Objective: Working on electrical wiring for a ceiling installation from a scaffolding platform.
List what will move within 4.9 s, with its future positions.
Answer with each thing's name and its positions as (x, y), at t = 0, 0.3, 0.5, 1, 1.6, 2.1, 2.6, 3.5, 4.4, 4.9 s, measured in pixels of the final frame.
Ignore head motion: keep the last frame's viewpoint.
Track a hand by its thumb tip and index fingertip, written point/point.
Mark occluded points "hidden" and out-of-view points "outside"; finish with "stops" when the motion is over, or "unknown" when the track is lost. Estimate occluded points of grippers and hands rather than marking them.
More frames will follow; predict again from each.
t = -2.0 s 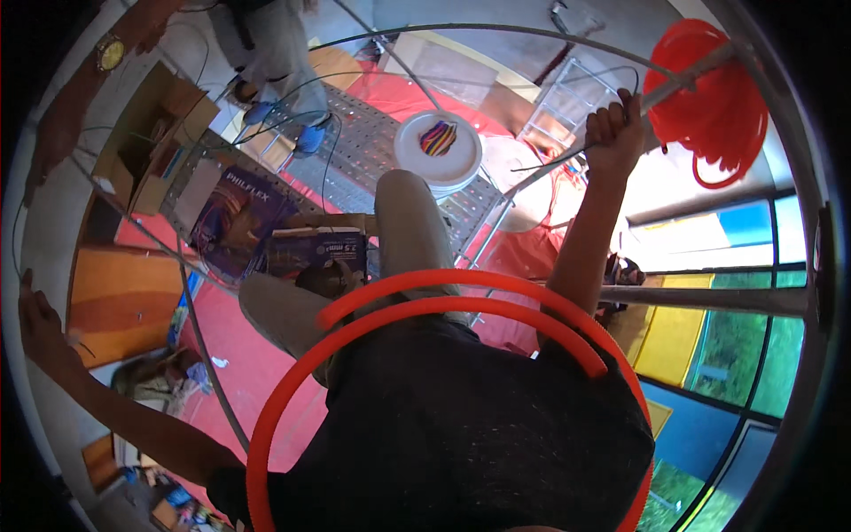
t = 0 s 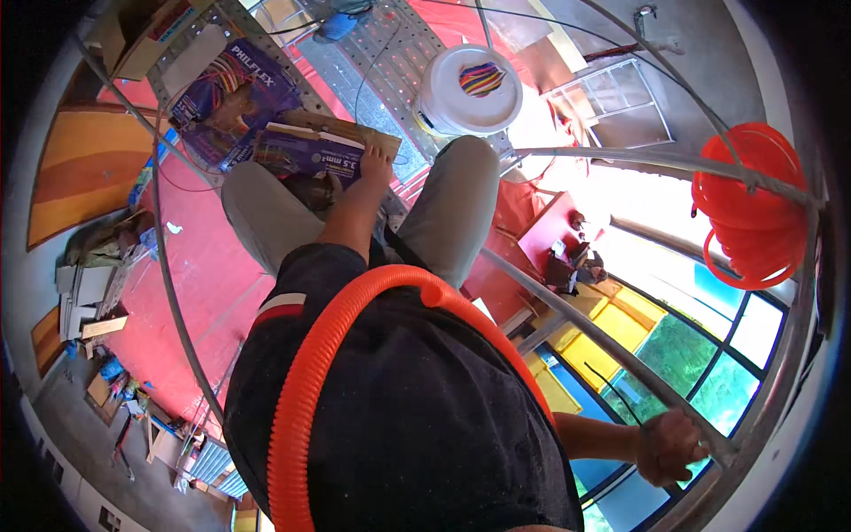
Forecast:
black electrical wire: (614, 391) (691, 233) (664, 185) (657, 150) (543, 166) (491, 146) (469, 144) (506, 166) (538, 161) (472, 130)
green electrical wire: (359, 93) (362, 95) (364, 96) (465, 47) outside (429, 282) (472, 235) (490, 215) (576, 217) (502, 164)
left hand: (386, 169)/(387, 151) (379, 155)/(375, 151) (406, 158)/(401, 156) (430, 63)/(426, 61) (427, 169)/(445, 157) (363, 135)/(376, 118) (409, 184)/(410, 168) (452, 182)/(448, 169) (493, 245)/(489, 242) (472, 157)/(465, 156)
right hand: (687, 476)/(685, 478) (644, 361)/(645, 354) (646, 367)/(644, 345) (655, 300)/(646, 273) (566, 207)/(536, 174) (451, 196)/(456, 197) (455, 193)/(453, 207) (472, 193)/(489, 155) (513, 182)/(510, 173) (473, 195)/(463, 193)

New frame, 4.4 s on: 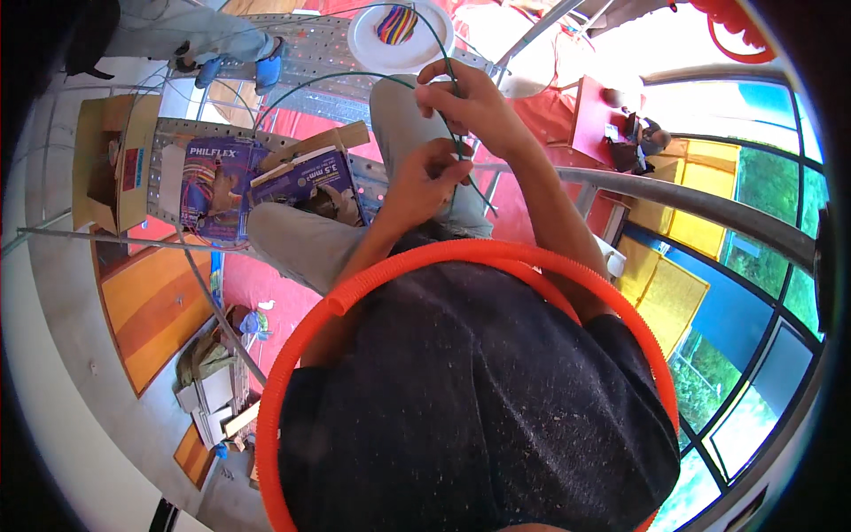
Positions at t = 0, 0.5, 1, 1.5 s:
black electrical wire: (443, 51) (356, 75) (352, 68) (341, 65)
green electrical wire: (348, 74) (316, 85) (306, 83) (288, 88)
left hand: (468, 160)/(467, 158) (373, 97)/(374, 99) (365, 80)/(371, 88) (356, 87)/(367, 96)
right hand: (425, 88)/(425, 82) (400, 127)/(398, 131) (389, 139)/(392, 144) (387, 120)/(367, 142)

